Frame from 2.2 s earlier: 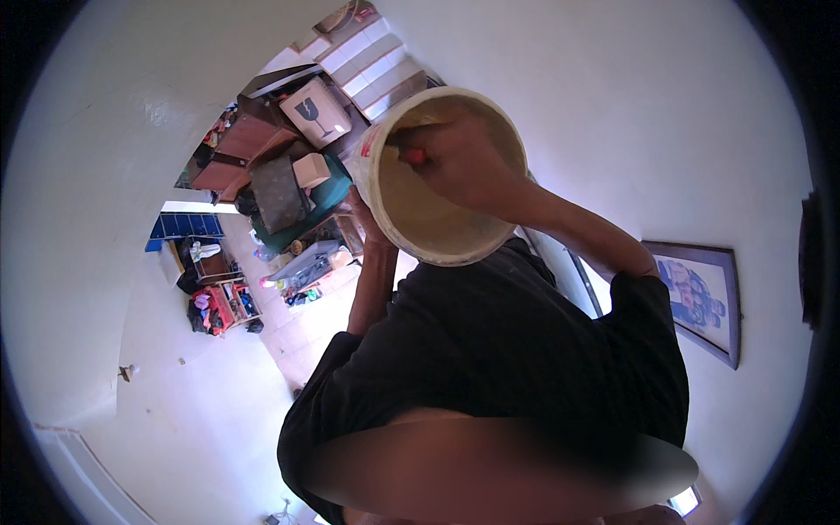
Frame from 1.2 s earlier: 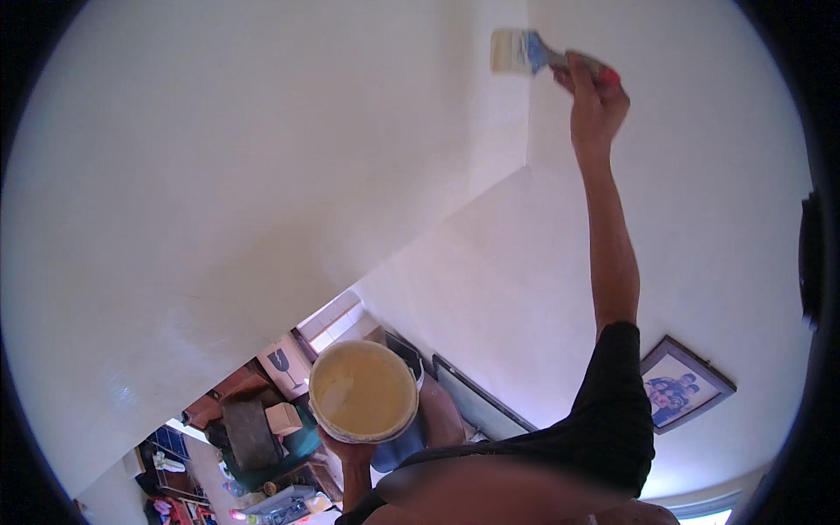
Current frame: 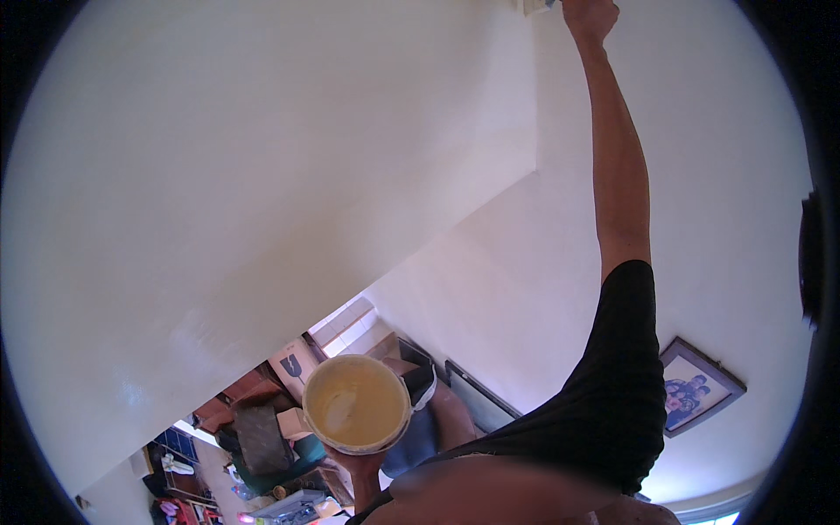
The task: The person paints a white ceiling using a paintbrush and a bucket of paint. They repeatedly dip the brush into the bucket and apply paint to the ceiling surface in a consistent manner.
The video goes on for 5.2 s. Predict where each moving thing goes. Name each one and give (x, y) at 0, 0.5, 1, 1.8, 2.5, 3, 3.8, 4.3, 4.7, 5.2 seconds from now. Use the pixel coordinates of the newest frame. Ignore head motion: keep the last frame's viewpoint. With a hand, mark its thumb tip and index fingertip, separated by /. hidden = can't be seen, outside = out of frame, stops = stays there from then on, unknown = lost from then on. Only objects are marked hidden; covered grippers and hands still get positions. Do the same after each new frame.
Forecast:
white plastic paint bucket: hidden hidden hidden hidden (379, 390) (396, 417) (388, 410) hidden hidden hidden
paintbrush with red-tipped handle: (545, 4) (119, 21) (542, 6) (361, 253) (393, 386) (363, 393) (366, 408) (445, 265) (577, 32) (524, 18)
right hand: outside outside outside (373, 253)/(354, 236) (407, 387)/(399, 374) (374, 395)/(359, 385) (369, 400)/(365, 402) (487, 246)/(469, 247) (589, 34)/(586, 34) outside/(542, 3)

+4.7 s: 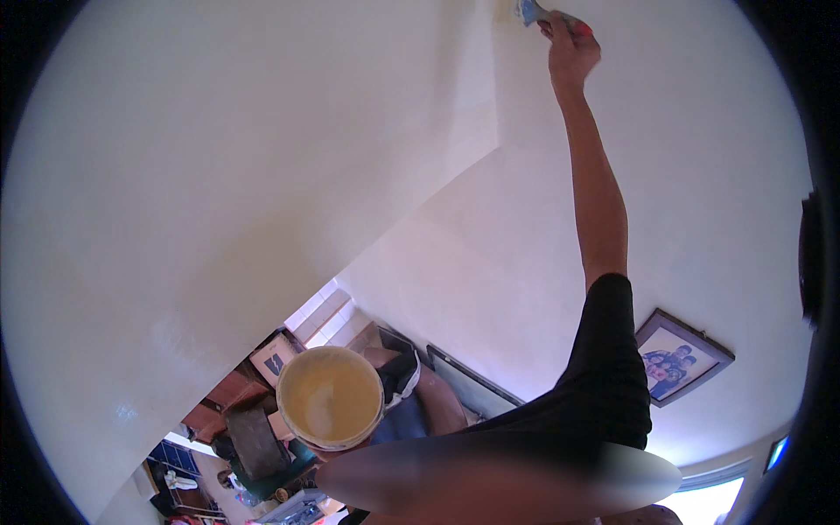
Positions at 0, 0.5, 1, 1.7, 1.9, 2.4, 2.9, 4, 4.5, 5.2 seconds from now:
white plastic paint bucket: hidden hidden hidden hidden hidden hidden hidden hidden (319, 412) (358, 390)
paintbrush with red-tipped handle: (542, 14) (487, 2) (331, 6) (474, 11) (472, 11) (467, 11) outside outside (316, 379) (360, 394)
right hand: (555, 17)/(552, 16) outside outside outside outside outside outside (364, 0)/outside (341, 386)/(323, 373) (375, 400)/(366, 386)

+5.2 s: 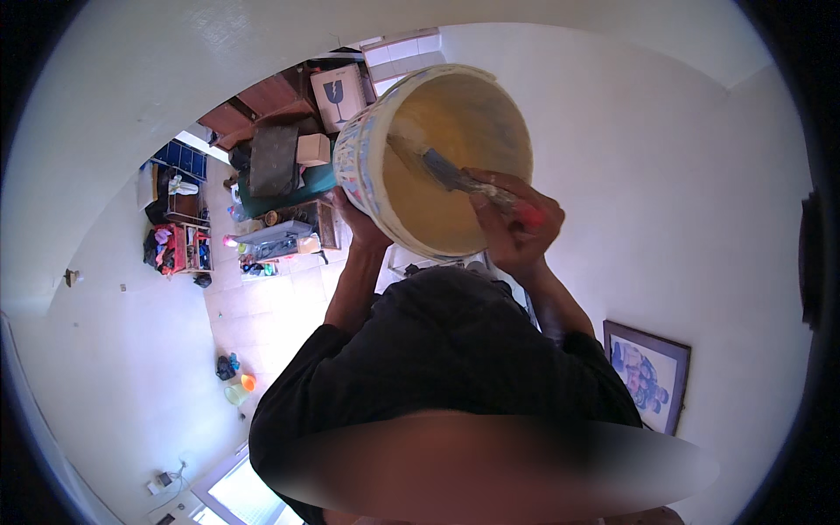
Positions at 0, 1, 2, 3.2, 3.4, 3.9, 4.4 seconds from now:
white plastic paint bucket: (434, 161) (438, 194) hidden hidden hidden hidden hidden
paintbrush with red-tipped handle: (463, 180) (423, 179) hidden hidden hidden hidden hidden
left hand: (323, 184)/(366, 156) (356, 198)/(392, 183) unknown
right hand: (475, 198)/(478, 176) (430, 187)/(422, 175) unknown

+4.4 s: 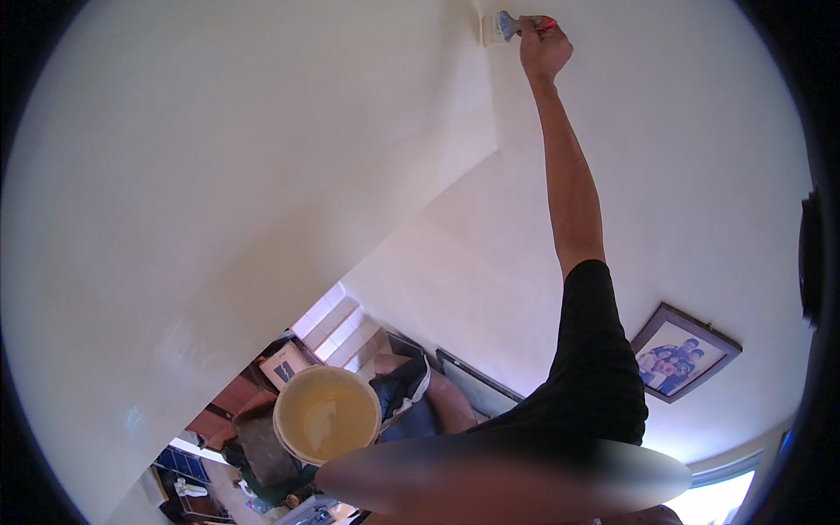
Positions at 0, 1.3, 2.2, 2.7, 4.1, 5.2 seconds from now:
white plastic paint bucket: hidden hidden (375, 399) (396, 407) hidden hidden
paintbrush with red-tipped handle: (514, 26) (427, 270) (361, 382) (357, 408) (444, 47) (450, 43)
right hand: (519, 18)/(523, 22) (480, 243)/(464, 222) (377, 391)/(365, 377) (365, 416)/(351, 409) (451, 51)/(451, 46) (451, 43)/(455, 41)

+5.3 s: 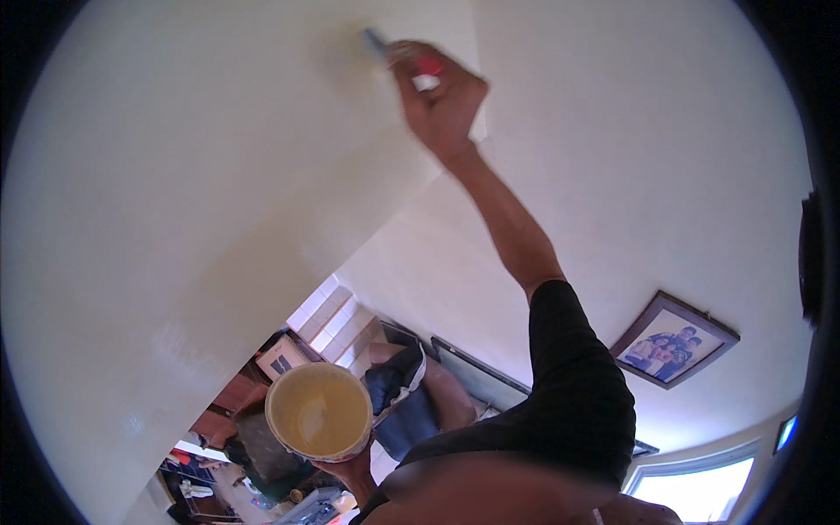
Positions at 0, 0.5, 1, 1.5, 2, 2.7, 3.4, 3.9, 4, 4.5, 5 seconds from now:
white plastic paint bucket: hidden hidden hidden hidden hidden hidden hidden hidden hidden (364, 388) (389, 398)
paintbrush with red-tipped handle: (390, 55) (445, 41) (463, 47) (398, 54) (473, 24) (486, 1) (294, 260) (366, 381) (369, 375) (352, 379) (360, 400)
right hand: (398, 64)/(401, 53) (475, 34)/(467, 30) (466, 49)/(469, 47) (429, 45)/(422, 42) (475, 23)/(478, 25) outside (315, 279)/(305, 255) (382, 385)/(367, 376) (385, 379)/(372, 368) (372, 387)/(358, 375) (363, 404)/(351, 396)

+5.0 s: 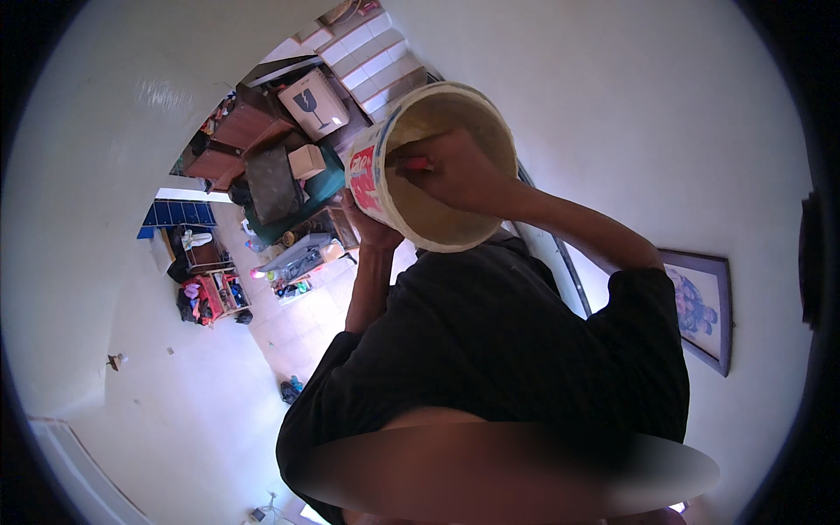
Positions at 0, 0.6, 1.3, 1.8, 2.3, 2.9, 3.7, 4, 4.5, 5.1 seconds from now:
white plastic paint bucket: (432, 167) (378, 149) (346, 157) hidden hidden hidden hidden hidden hidden hidden
paintbrush with red-tipped handle: (402, 163) (582, 8) hidden hidden hidden hidden hidden hidden hidden hidden
left hand: (343, 189)/(377, 161) (399, 195)/(348, 152) (309, 209)/(338, 166) unknown
right hand: (405, 171)/(391, 155) (646, 24)/(622, 6) unknown

